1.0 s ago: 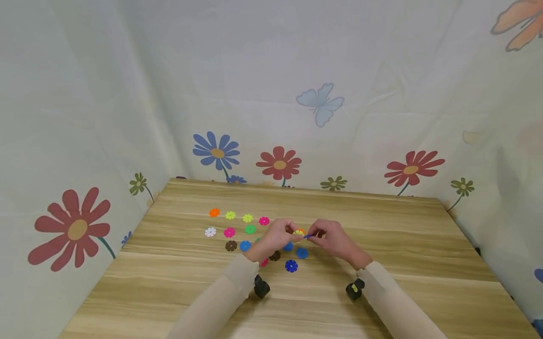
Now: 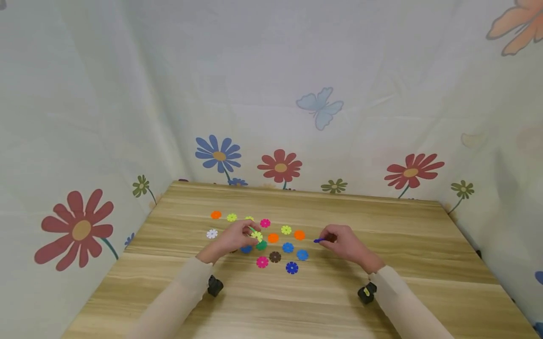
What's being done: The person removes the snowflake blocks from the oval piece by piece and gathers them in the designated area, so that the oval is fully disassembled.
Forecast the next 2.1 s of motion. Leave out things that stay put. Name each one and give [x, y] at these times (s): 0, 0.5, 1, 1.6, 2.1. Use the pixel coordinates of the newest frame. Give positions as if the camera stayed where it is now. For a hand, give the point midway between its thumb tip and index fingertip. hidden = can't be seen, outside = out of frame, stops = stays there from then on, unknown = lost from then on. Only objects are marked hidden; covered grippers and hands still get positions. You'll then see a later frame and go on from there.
yellow-green snowflake block: [257, 235] [247, 257] [247, 262] stops
dark blue snowflake block: [319, 240] [324, 242] [328, 246] stops
left hand: [255, 235] [244, 256] [244, 261] stops

